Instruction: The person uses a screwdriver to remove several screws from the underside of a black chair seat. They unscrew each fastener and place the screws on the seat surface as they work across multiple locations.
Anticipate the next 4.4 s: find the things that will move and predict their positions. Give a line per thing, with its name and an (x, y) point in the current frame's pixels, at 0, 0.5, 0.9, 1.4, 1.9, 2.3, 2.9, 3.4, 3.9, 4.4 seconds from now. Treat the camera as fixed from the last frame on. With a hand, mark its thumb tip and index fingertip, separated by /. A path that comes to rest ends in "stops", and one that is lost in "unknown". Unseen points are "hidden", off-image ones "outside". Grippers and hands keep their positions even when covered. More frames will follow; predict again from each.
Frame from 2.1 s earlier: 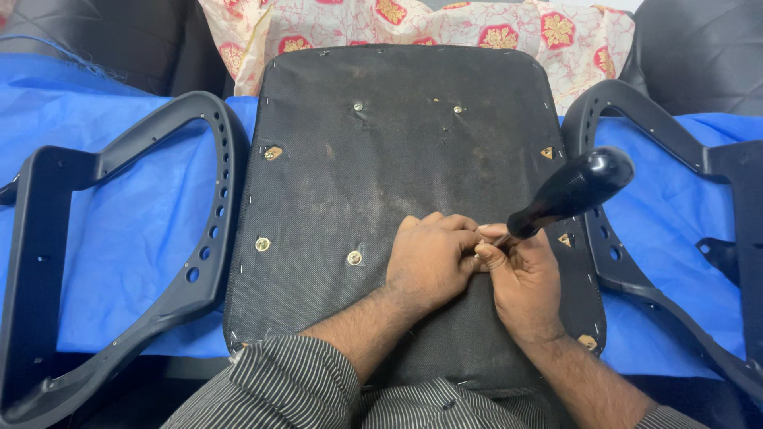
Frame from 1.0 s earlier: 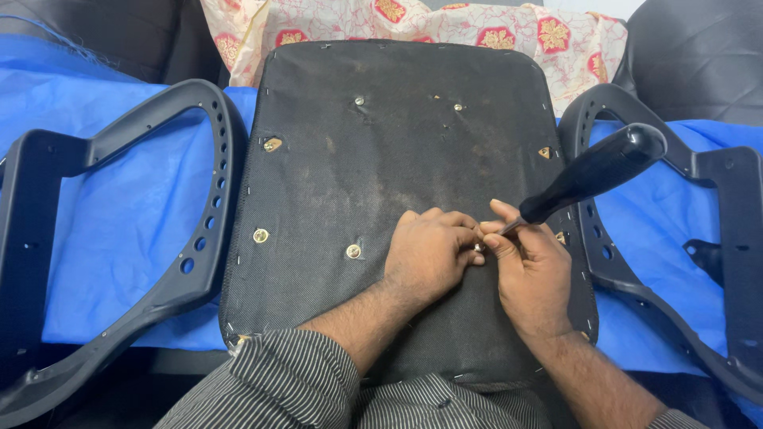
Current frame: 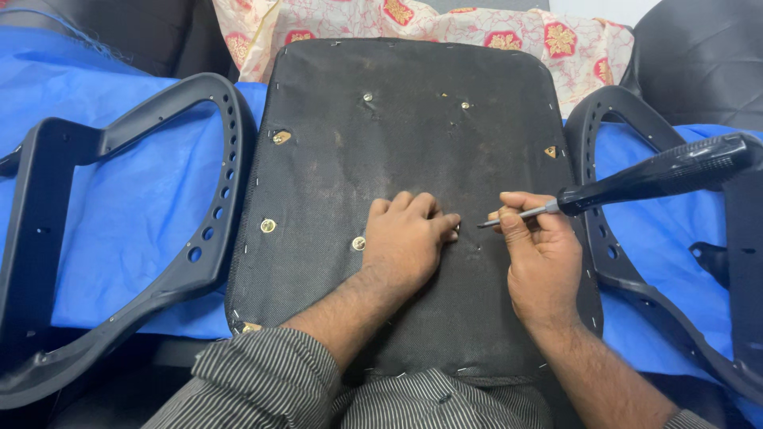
black-handled screwdriver: (602, 192) (530, 195) (458, 195) (412, 185) (393, 183) (382, 183) (362, 173) (381, 170) (388, 176) (369, 178)
long metal screw: (458, 226) (430, 227) hidden hidden hidden hidden hidden hidden hidden hidden
left hand: (452, 231)/(455, 218) (404, 244)/(400, 211) (361, 252)/(360, 235) (360, 250)/(358, 240) (355, 250)/(355, 237) (354, 250)/(355, 238) (357, 253)/(350, 241) (359, 250)/(352, 239) (358, 249)/(350, 241) (364, 253)/(354, 244)
right hand: (505, 213)/(504, 199) (454, 226)/(448, 214) (397, 229)/(395, 218) (369, 231)/(368, 227) (363, 232)/(361, 228) (359, 230)/(361, 226) (353, 225)/(353, 226) (358, 228)/(360, 219) (359, 230)/(362, 226) (345, 198)/(367, 178)

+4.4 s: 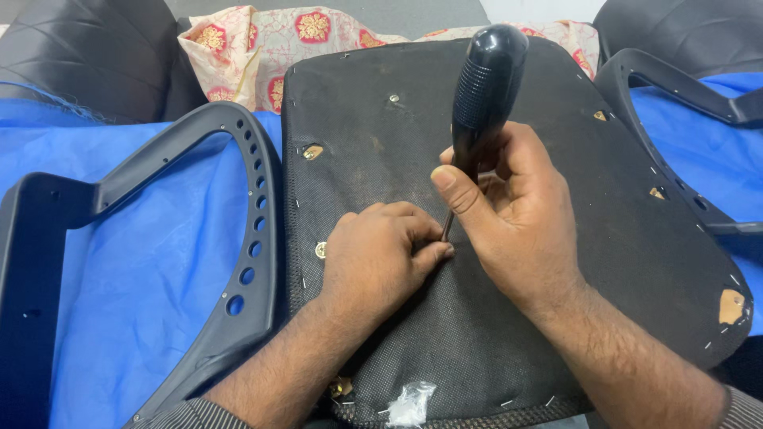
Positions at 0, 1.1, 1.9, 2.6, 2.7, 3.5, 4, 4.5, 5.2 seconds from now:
black-handled screwdriver: (470, 141) (488, 130) (474, 131) (476, 161) (470, 164) (453, 157) (476, 144) (489, 149) (472, 156)
left hand: (452, 253)/(432, 248) (451, 253)/(433, 246) (456, 255)/(433, 247) (445, 234)/(431, 231) (440, 237)/(424, 233) (439, 246)/(424, 239) (441, 253)/(438, 241) (423, 245)/(434, 237) (444, 250)/(435, 237)
right hand: (444, 172)/(463, 144) (463, 163)/(571, 23) (458, 157)/(505, 22) (433, 227)/(436, 190) (434, 233)/(437, 217) (435, 223)/(440, 215) (457, 215)/(441, 202) (443, 222)/(437, 204) (438, 223)/(437, 212)

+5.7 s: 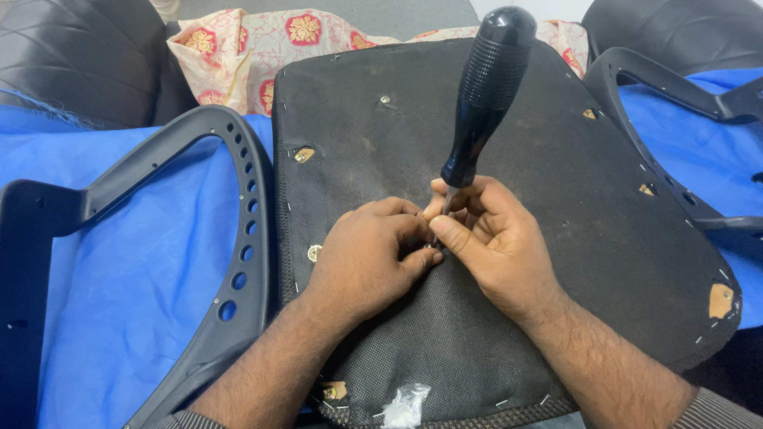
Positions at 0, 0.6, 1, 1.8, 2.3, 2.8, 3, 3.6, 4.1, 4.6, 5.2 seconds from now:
black-handled screwdriver: (470, 141) (489, 139) (489, 135) (488, 142) (476, 147) (480, 161) (477, 163) (464, 141) (491, 142) (475, 135) (491, 131)
right hand: (443, 221)/(437, 186) (453, 216)/(442, 185) (442, 216)/(439, 189) (446, 218)/(439, 192) (453, 217)/(442, 194) (438, 228)/(437, 210) (444, 223)/(441, 206) (437, 219)/(430, 203) (439, 218)/(437, 199) (450, 217)/(441, 182) (456, 215)/(453, 185)

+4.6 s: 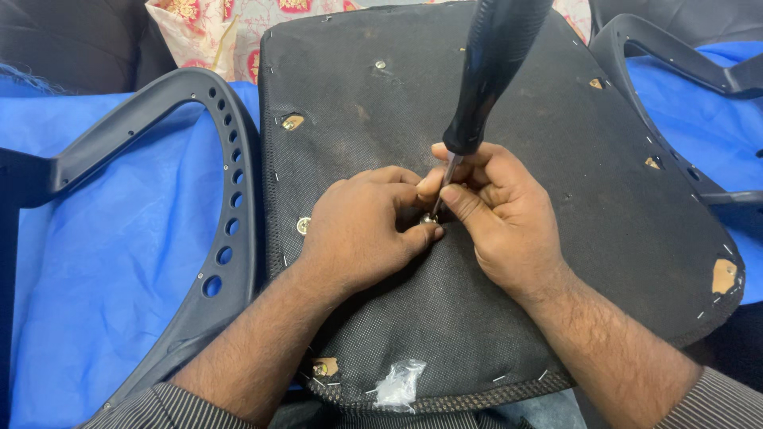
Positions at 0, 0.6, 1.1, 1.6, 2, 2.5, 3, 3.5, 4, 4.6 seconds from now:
black-handled screwdriver: (477, 98) (494, 94) (497, 96) (480, 89) (490, 97) (493, 97) (486, 114) (488, 93) (493, 95) (508, 95)
right hand: (448, 187)/(440, 150) (455, 186)/(452, 154) (445, 184)/(447, 160) (432, 190)/(432, 163) (451, 185)/(439, 162) (456, 186)/(446, 157) (434, 195)/(432, 184) (437, 195)/(434, 165) (454, 187)/(442, 156) (454, 182)/(448, 143)

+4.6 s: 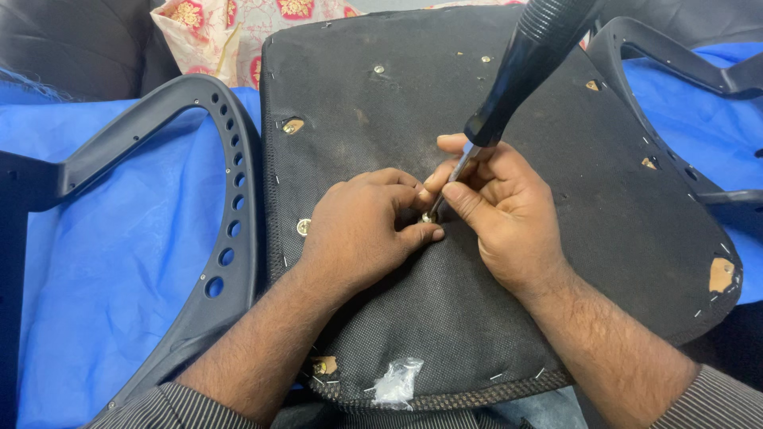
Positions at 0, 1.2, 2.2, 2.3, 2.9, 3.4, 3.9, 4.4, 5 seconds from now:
black-handled screwdriver: (502, 98) (459, 87) (516, 87) (523, 82) (494, 88) (545, 93) (584, 81) (575, 64) outside
short metal screw: (427, 217) (428, 215) (438, 216) (442, 220) (455, 192) (466, 168) (511, 156) (521, 151) (521, 151)
flat metal washer: (427, 218) (427, 216) (438, 217) (442, 221) (456, 191) (467, 166) (445, 168) stops
left hand: (442, 235)/(421, 219) (440, 225)/(418, 213) (437, 225)/(426, 215) (440, 231)/(428, 216) (439, 180)/(434, 166) (459, 175)/(452, 165) (435, 165)/(438, 157) (426, 165)/(427, 146) (425, 80)/(431, 70)
right hand: (451, 183)/(444, 145) (424, 188)/(427, 164) (477, 168)/(464, 146) (482, 163)/(469, 141) (448, 170)/(461, 164) (480, 172)/(512, 162) (519, 155)/(555, 156) (529, 136)/(570, 156) outside

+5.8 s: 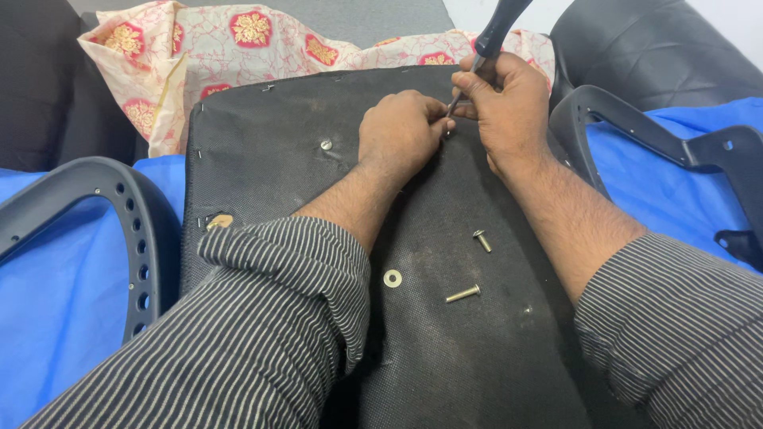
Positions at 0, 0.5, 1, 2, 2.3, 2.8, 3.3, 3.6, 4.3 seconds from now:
black-handled screwdriver: (498, 26) (468, 86) (468, 85) (496, 28) (518, 1) (497, 11) (475, 12) (477, 23) (470, 43)
left hand: (453, 124)/(444, 117) (453, 126)/(438, 118) (452, 128)/(440, 121) (451, 136)/(440, 134) (451, 139)/(439, 134) (449, 139)/(439, 134) (452, 136)/(439, 133) (454, 136)/(444, 124) (447, 119)/(449, 108)
right hand: (460, 76)/(462, 67) (454, 78)/(456, 81) (454, 78)/(460, 82) (477, 31)/outside outside outside outside outside (450, 125)/(458, 113)

